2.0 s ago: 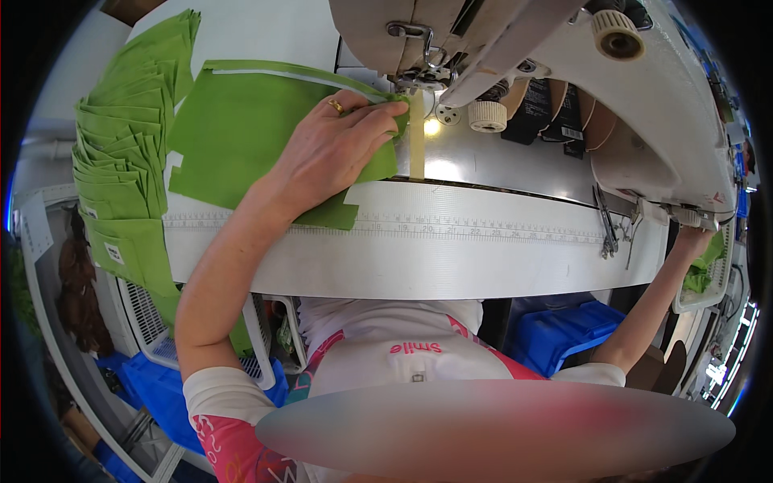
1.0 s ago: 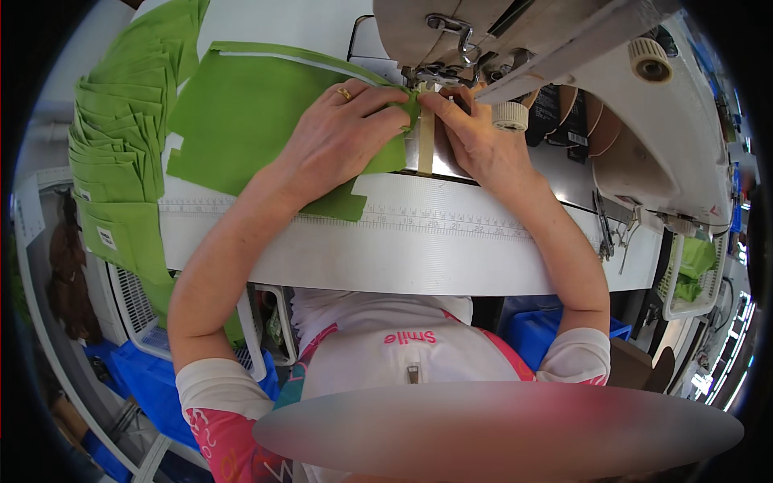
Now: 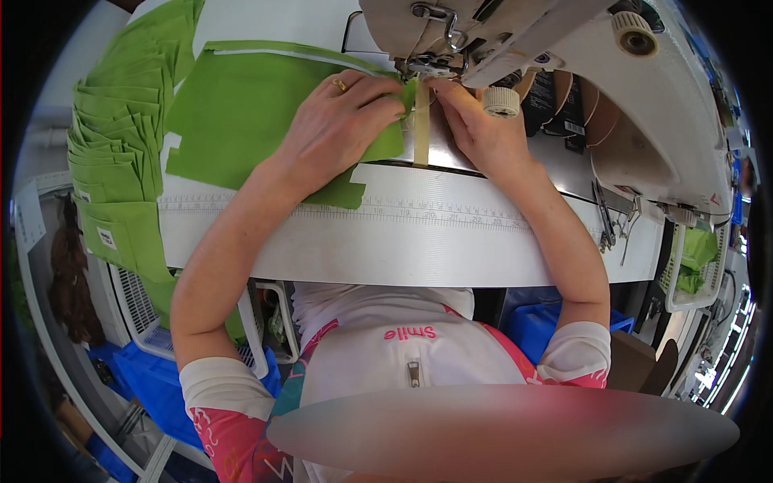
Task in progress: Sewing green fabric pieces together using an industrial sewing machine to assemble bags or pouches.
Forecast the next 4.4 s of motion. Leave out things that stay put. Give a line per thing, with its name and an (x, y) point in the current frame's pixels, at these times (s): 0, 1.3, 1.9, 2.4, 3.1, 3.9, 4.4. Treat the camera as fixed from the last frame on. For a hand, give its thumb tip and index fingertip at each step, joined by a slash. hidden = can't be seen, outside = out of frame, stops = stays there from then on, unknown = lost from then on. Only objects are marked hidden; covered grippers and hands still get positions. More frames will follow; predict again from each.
green fabric pouch with white stripe: (269, 117) (271, 117) (271, 116) (277, 105) (287, 104) stops
black printed care labels: hidden hidden hidden hidden (533, 93) (540, 93) (484, 162)
left hand: (388, 120)/(396, 105) (386, 129)/(391, 116) (392, 118)/(397, 107) (394, 98)/(403, 91) (452, 207)/(465, 177) (505, 190)/(508, 182) (494, 157)/(501, 159)
right hand: (445, 104)/(432, 86) (440, 116)/(419, 99) (444, 107)/(421, 87) (448, 124)/(434, 103) (538, 111)/(540, 105) (554, 108)/(548, 99) (574, 126)/(575, 120)

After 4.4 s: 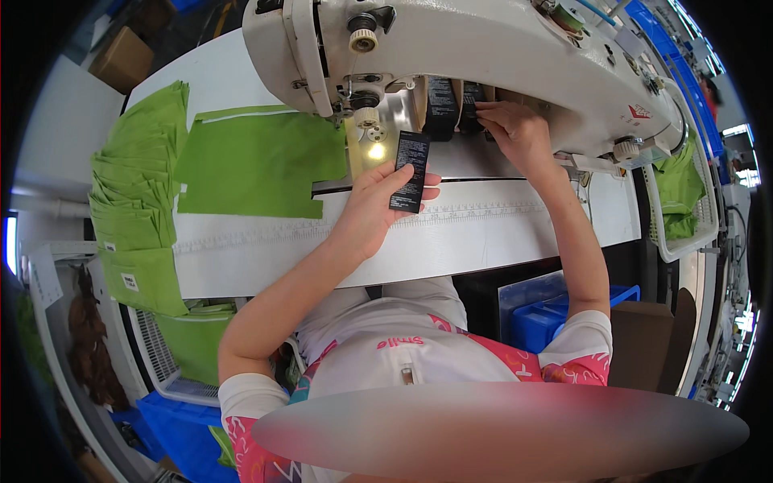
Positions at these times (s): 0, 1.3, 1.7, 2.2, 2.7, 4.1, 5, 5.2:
black printed care labels: (409, 171) (361, 209) (362, 208) (362, 207) (281, 203) (325, 161) (329, 153) (328, 154)
left hand: (411, 164)/(424, 165) (356, 206)/(358, 199) (357, 201)/(356, 200) (357, 201)/(359, 196) (276, 204)/(278, 198) (289, 134)/(291, 124) stops
right hand: (485, 117)/(485, 112) (392, 194)/(390, 193) (394, 199)/(390, 196) (395, 197)/(391, 197) (414, 193)/(407, 186) (359, 198)/(343, 173) (388, 159)/(367, 144) (382, 160)/(361, 146)

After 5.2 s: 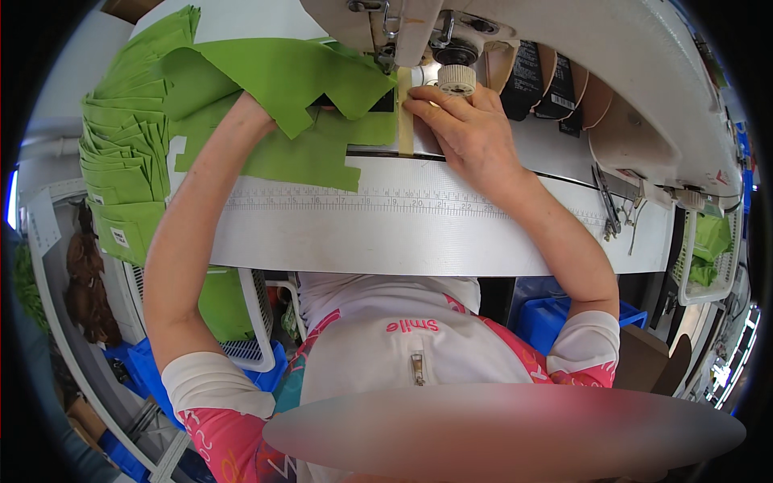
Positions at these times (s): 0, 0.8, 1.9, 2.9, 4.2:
green fabric pouch with white stripe: (284, 99) (287, 97) (311, 127) (268, 117) (267, 113)
black printed care labels: (368, 103) (372, 98) (349, 92) hidden hidden
left hand: (324, 71)/(328, 59) (322, 70)/(327, 59) (296, 102)/(297, 71) (347, 141)/(366, 123) (356, 140)/(365, 130)
right hand: (437, 125)/(415, 103) (431, 125)/(405, 102) (423, 122)/(401, 103) (427, 120)/(403, 103) (433, 134)/(401, 116)

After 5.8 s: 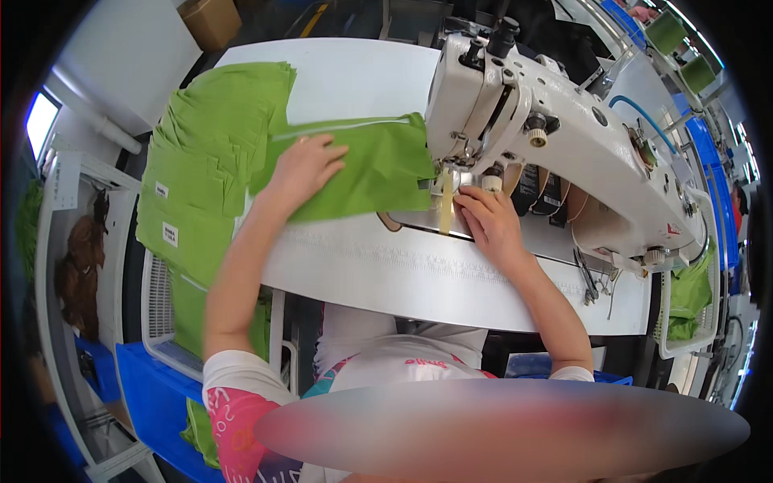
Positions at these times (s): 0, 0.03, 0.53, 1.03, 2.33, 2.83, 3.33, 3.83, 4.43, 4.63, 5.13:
green fabric pouch with white stripe: (350, 169) (350, 183) (362, 253) (356, 263) (343, 232) (364, 295) (366, 293) (362, 251) (358, 256) (359, 258) (383, 260)
black printed care labels: hidden hidden hidden (345, 251) (330, 237) hidden hidden hidden hidden hidden hidden
left hand: (344, 169)/(342, 153) (340, 188)/(337, 169) (317, 306)/(308, 293) (330, 326)/(336, 320) (371, 292)/(359, 250) (355, 264)/(357, 239) (333, 210)/(327, 197) (353, 168)/(350, 175) (393, 187)/(389, 170) (401, 205)/(392, 193) (431, 208)/(429, 203)
right hand: (465, 213)/(460, 198) (467, 212)/(462, 197) (389, 314)/(382, 301) (330, 114)/(344, 108) (350, 76)/(339, 87) (390, 311)/(389, 288) (393, 308)/(388, 277) unknown

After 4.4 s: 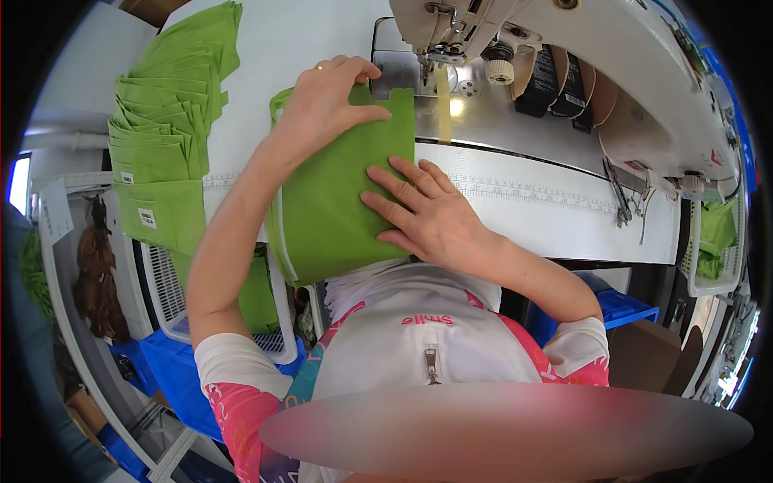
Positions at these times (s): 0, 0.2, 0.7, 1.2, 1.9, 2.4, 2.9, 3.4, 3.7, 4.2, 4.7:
green fabric pouch with white stripe: (343, 187) (347, 188) (373, 186) (374, 185) (373, 186) (371, 180) stops
left hand: (373, 97)/(366, 78) (387, 117)/(374, 104) (424, 115)/(421, 109) (420, 98)/(415, 100) (410, 95)/(404, 91) (414, 95)/(412, 83) (412, 97)/(417, 83) (389, 172)/(400, 145) (383, 263)/(392, 249) (407, 264)/(414, 260) (405, 260)/(415, 262)
right hand: (387, 236)/(373, 196) (409, 221)/(403, 189) (427, 137)/(431, 149) (437, 127)/(439, 125) (431, 142)/(433, 115) (435, 133)/(433, 103) (434, 121)/(437, 96) (459, 257)/(458, 251) (432, 262)/(419, 268) (428, 270)/(425, 280) (447, 276)/(441, 264)

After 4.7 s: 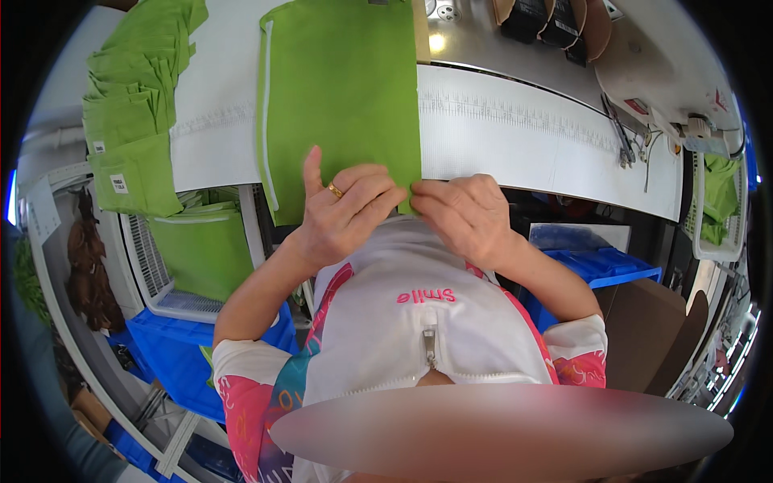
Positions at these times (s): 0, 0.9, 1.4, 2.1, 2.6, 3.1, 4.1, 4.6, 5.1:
green fabric pouch with white stripe: (342, 103) (335, 40) (333, 3) outside outside (292, 63) (284, 42) (281, 30) (288, 32)
left hand: (385, 193)/(396, 193) (369, 129)/(386, 110) (367, 69)/(389, 52) (370, 2)/outside outside (324, 68)/(315, 57) (379, 31)/(388, 10) (354, 56)/(356, 45) (373, 70)/(382, 59)
right hand: (434, 211)/(426, 194) (427, 140)/(417, 124) (422, 73)/(419, 65) (434, 27)/(417, 8) (443, 40)/(438, 21) (431, 65)/(420, 45) (436, 45)/(422, 22) (441, 79)/(413, 72) (398, 79)/(377, 84)

